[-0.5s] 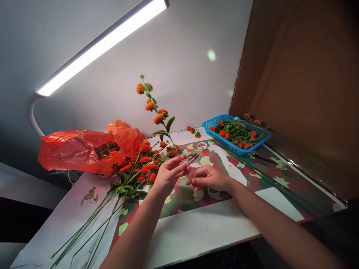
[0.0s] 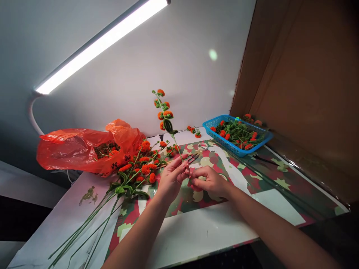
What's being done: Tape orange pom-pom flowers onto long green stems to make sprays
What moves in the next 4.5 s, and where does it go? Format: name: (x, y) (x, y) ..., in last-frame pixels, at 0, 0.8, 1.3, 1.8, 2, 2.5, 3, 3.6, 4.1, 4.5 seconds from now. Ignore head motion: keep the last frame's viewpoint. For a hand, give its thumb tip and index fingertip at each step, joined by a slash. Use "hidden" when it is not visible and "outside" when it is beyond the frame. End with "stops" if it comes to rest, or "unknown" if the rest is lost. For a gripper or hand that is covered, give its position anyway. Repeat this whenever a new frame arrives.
orange pom-pom flower spray: (170, 129) (169, 131) (168, 128) (169, 130) (165, 133) (172, 126) (179, 126) (183, 127) stops
left hand: (188, 165)/(187, 155) (185, 163)/(184, 157) (181, 160)/(183, 156) (183, 160)/(178, 153) (182, 160)/(179, 159) (181, 159)/(181, 161) (183, 162)/(181, 165) (183, 166)/(180, 168) stops
right hand: (193, 181)/(193, 189) (191, 184)/(192, 192) (192, 184)/(193, 191) (188, 186)/(190, 193) (187, 186)/(188, 193) (189, 189)/(193, 196) (187, 188)/(191, 193) (186, 190)/(183, 191) (186, 189)/(184, 188) unknown

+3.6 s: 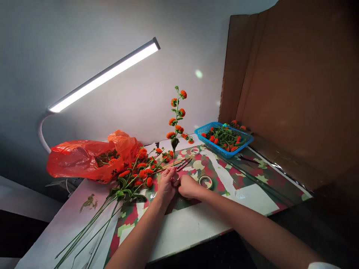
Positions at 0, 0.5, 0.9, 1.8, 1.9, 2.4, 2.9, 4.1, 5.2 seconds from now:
orange pom-pom flower spray: (176, 134) (177, 134) (176, 134) (151, 134) (147, 134) (166, 173) (192, 215) (184, 216) (182, 226)
left hand: (176, 168)/(174, 171) (176, 169)/(174, 170) (174, 168)/(174, 169) (163, 168)/(165, 171) (161, 172)/(165, 174) (174, 254)/(182, 254) outside outside outside/(190, 256)

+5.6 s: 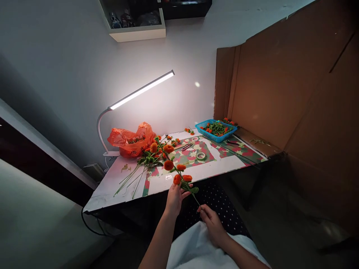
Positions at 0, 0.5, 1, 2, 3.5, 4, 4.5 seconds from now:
orange pom-pom flower spray: (181, 176) (181, 175) (184, 170) (161, 159) (174, 161) (176, 159) (174, 162)
left hand: (181, 179)/(183, 178) (168, 165)/(166, 158) (170, 163)/(170, 161) (131, 171)/(134, 164) unknown
right hand: (200, 209)/(198, 213) (201, 210)/(198, 215) (202, 209)/(199, 214) (141, 174)/(145, 174) (155, 174)/(155, 177) stops

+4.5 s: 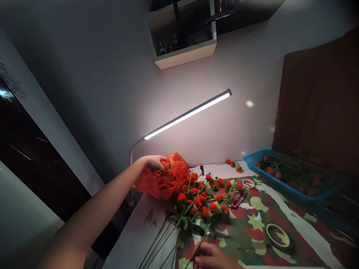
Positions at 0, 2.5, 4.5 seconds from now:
orange pom-pom flower spray: (215, 212) (210, 219) (210, 219)
handful of orange pom-pom flowers: (165, 167) (228, 165) (228, 165)

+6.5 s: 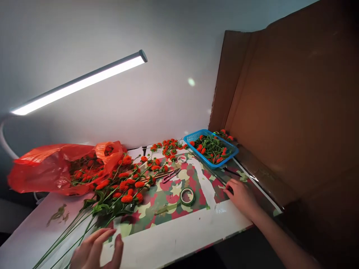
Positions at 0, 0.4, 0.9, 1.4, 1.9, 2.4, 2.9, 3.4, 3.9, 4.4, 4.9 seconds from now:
green floral tape roll: (187, 197) (187, 197) (187, 197) (192, 192) (195, 186) hidden hidden hidden (196, 195) stops
long green stem wire: hidden (236, 190) (198, 216) (168, 235) (171, 235) (169, 237) (170, 238) (168, 240) (168, 235) (175, 228) (180, 227)
right hand: (227, 188)/(228, 192) (226, 186)/(226, 188) (194, 217)/(195, 222) (190, 190)/(188, 191) (195, 191)/(191, 185) (184, 182)/(184, 184) (185, 182)/(185, 184) (188, 186)/(186, 185) (172, 186)/(176, 190) (175, 179)/(173, 177) (225, 173)/(225, 173)

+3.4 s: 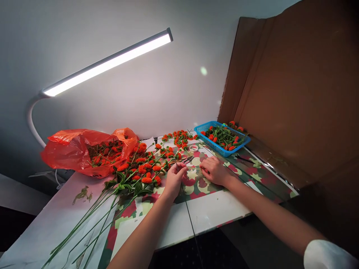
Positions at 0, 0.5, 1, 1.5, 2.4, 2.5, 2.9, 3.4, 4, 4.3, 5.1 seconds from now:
red-handled snips: (187, 161) (187, 161) (187, 161) (187, 161) (197, 154) (207, 147) hidden hidden hidden hidden hidden
long green stem wire: (190, 214) (189, 210) (195, 205) (199, 204) (199, 206) (199, 207) (199, 208) (199, 208) (199, 207) (198, 209) (198, 212)
small green sprig: hidden hidden hidden hidden hidden hidden (206, 156) (205, 158) (203, 149) (201, 159) (190, 155)
left hand: (188, 167)/(184, 167) (186, 166)/(184, 165) (200, 167)/(197, 163) (202, 164)/(201, 165) (200, 165)/(200, 168) (200, 165)/(200, 168) (201, 165)/(200, 168) (201, 166)/(201, 169) (201, 166)/(201, 168) (198, 165)/(199, 167) (190, 160)/(189, 162)
right hand: (203, 169)/(200, 169) (190, 167)/(193, 172) (190, 162)/(188, 161) (239, 158)/(238, 158) (203, 161)/(203, 157) (206, 155)/(207, 151) (212, 157)/(210, 157) (207, 157)/(210, 162) (207, 150)/(208, 156) (204, 160)/(204, 156) (193, 159)/(193, 159)

